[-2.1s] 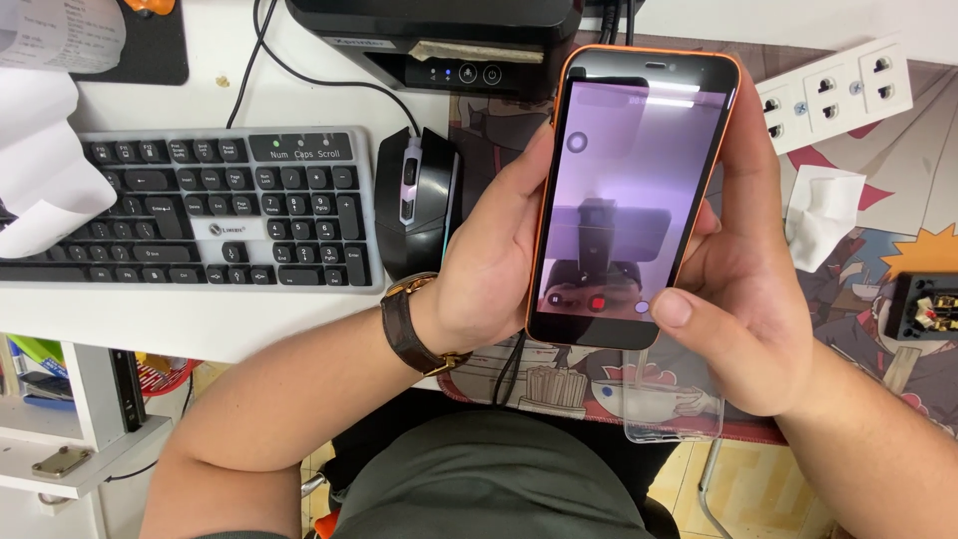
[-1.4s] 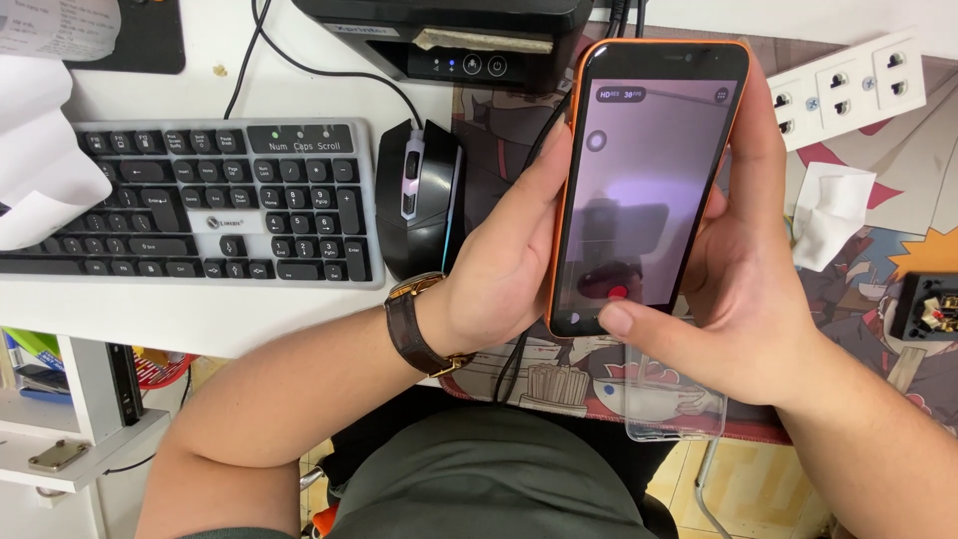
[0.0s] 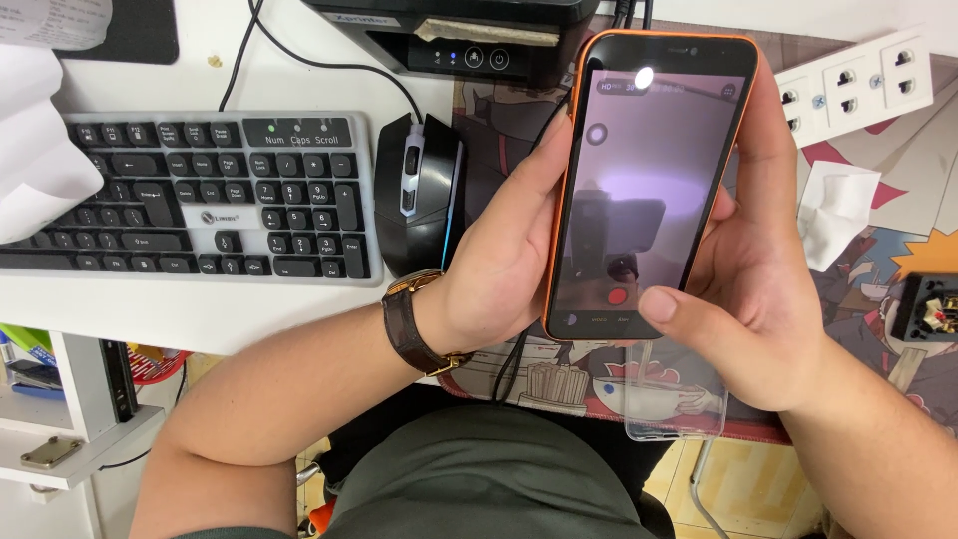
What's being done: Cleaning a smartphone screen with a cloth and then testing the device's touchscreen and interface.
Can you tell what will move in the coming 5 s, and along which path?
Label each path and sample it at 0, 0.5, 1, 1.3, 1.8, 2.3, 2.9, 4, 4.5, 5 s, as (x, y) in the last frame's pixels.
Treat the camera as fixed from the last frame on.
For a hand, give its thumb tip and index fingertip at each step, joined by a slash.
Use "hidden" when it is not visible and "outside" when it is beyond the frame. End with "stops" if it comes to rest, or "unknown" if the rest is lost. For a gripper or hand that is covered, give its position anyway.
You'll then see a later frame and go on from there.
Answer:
orange smartphone: (647, 186) (659, 188) (723, 176) (721, 174) (721, 174) (718, 168) (720, 167) (715, 166) (705, 164) (698, 163)
left hand: (567, 119)/(703, 149) (578, 151)/(653, 117) (632, 173)/(648, 145) (636, 174)/(643, 135) (633, 167)/(642, 147) (624, 160)/(631, 121) (622, 163)/(629, 131) (619, 147)/(602, 212) (627, 157)/(573, 229) (622, 151)/(564, 224)
right hand: (649, 285)/(754, 63) (712, 272)/(751, 52) (776, 278)/(850, 39) (773, 276)/(849, 35) (767, 276)/(848, 35) (754, 273)/(856, 35) (762, 272)/(852, 33) (673, 272)/(853, 48) (631, 295)/(835, 36) (636, 284)/(827, 41)

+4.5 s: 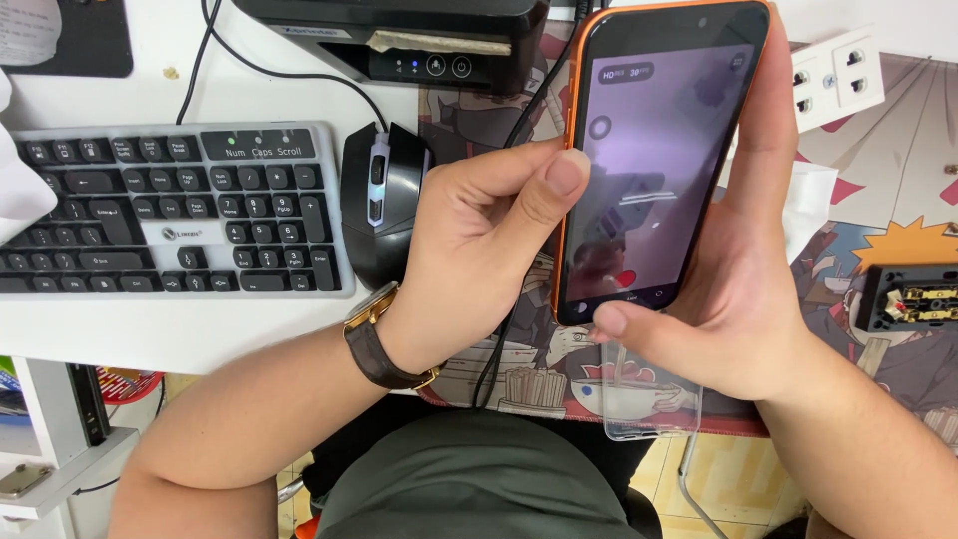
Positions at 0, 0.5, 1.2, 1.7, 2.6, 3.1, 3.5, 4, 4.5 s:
orange smartphone: (657, 163) (650, 163) (658, 163) (653, 156) (663, 155) (640, 174) (609, 191) (659, 273) (659, 289)
left hand: (577, 159)/(533, 232) (572, 153)/(523, 227) (568, 146)/(521, 216) (557, 138)/(521, 215) (564, 150)/(560, 219) (535, 150)/(587, 204) (543, 140)/(676, 174) (652, 334)/(670, 267) (645, 362)/(676, 266)
right hand: (594, 295)/(777, 35) (599, 285)/(769, 40) (709, 259)/(772, 32) (667, 275)/(780, 35) (645, 247)/(801, 33) (627, 287)/(779, 52) (840, 179)/(781, 57) (676, 258)/(678, 254) (682, 279)/(675, 270)

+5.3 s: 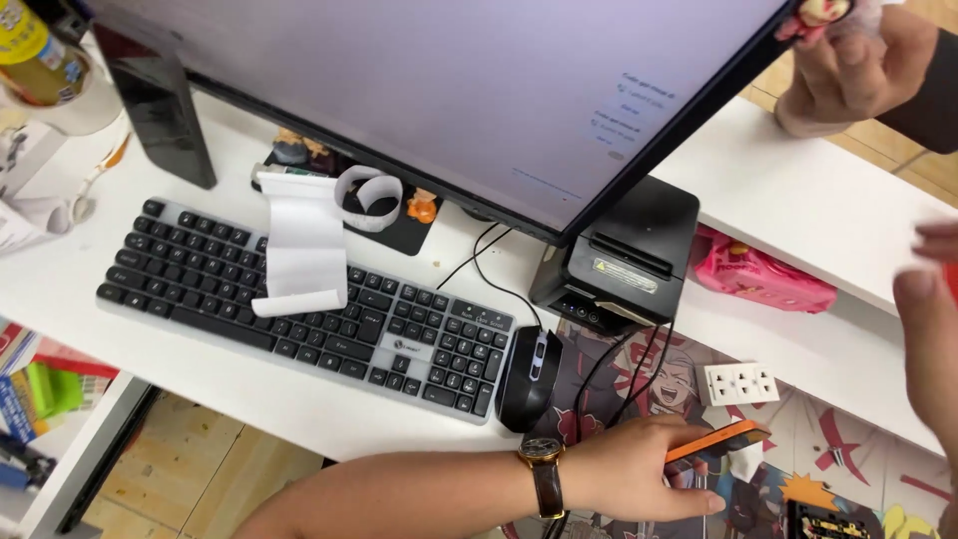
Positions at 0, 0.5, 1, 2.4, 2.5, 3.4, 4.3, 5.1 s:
orange smartphone: (709, 446) (710, 449) (706, 427) (678, 393) stops
left hand: (713, 500)/(729, 458) (718, 504)/(733, 465) (710, 428)/(737, 433) (642, 352)/(698, 381) (642, 354)/(685, 361) (648, 357)/(701, 387) (648, 354)/(690, 361) (646, 355)/(685, 356)
right hand: (899, 269)/(906, 231) (811, 47)/(836, 33) unknown

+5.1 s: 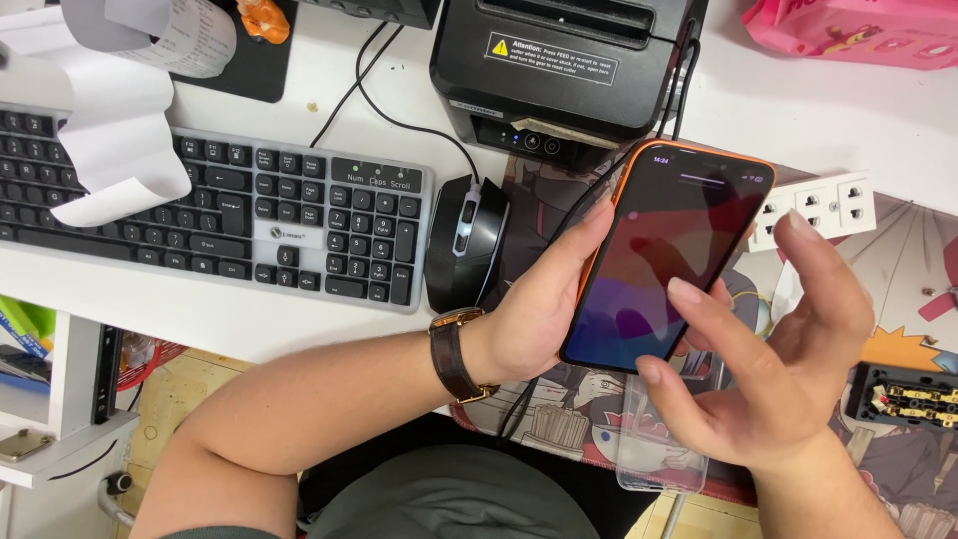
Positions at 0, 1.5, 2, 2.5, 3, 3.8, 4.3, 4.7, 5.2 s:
orange smartphone: (666, 258) (665, 262) (671, 282) (728, 350) (732, 344) (653, 259) (653, 257) (655, 265) (652, 266)
left hand: (607, 207)/(683, 197) (607, 198)/(728, 240) (611, 234)/(716, 274) (715, 445)/(761, 255) (712, 438)/(741, 239) (581, 207)/(668, 201) (580, 198)/(702, 237) (630, 259)/(668, 260) (605, 293)/(628, 272)
right hand: (656, 352)/(683, 291) (716, 329)/(795, 222) (754, 337)/(803, 224) (872, 494)/(860, 284) (749, 450)/(873, 291) (643, 405)/(652, 277) (662, 431)/(653, 326) (663, 451)/(638, 346) (713, 451)/(683, 338)

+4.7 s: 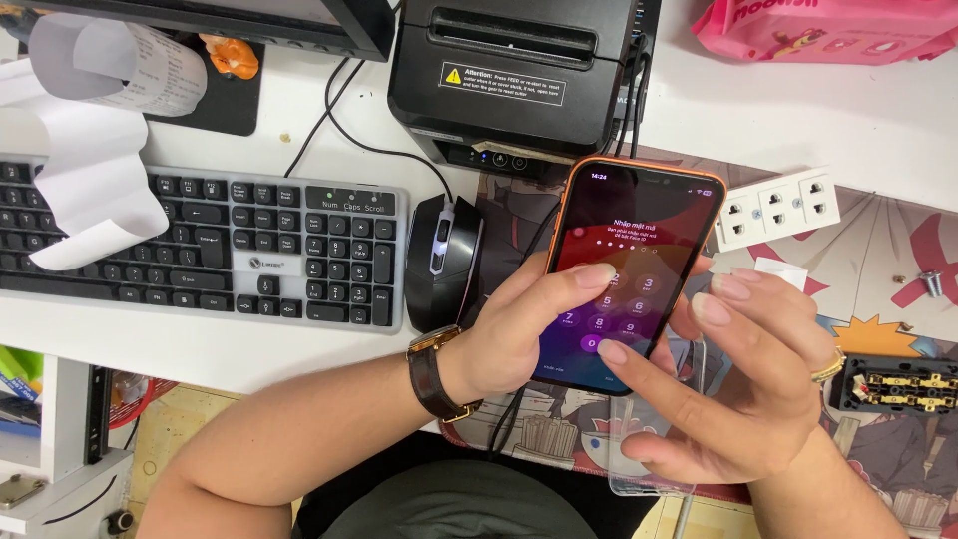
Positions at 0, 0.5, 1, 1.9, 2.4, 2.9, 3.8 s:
orange smartphone: (624, 275) (625, 275) (643, 306) (623, 268) stops
left hand: (599, 271)/(637, 270) (581, 305)/(603, 282) (602, 266)/(670, 307) (547, 215)/(652, 237) (552, 207)/(659, 218) (561, 208)/(671, 240) (550, 205)/(670, 239)
right hand: (641, 458)/(612, 357) (688, 455)/(655, 345) (688, 381)/(721, 250) (612, 468)/(584, 380) (600, 456)/(580, 375) (577, 462)/(557, 373) (590, 491)/(558, 381)

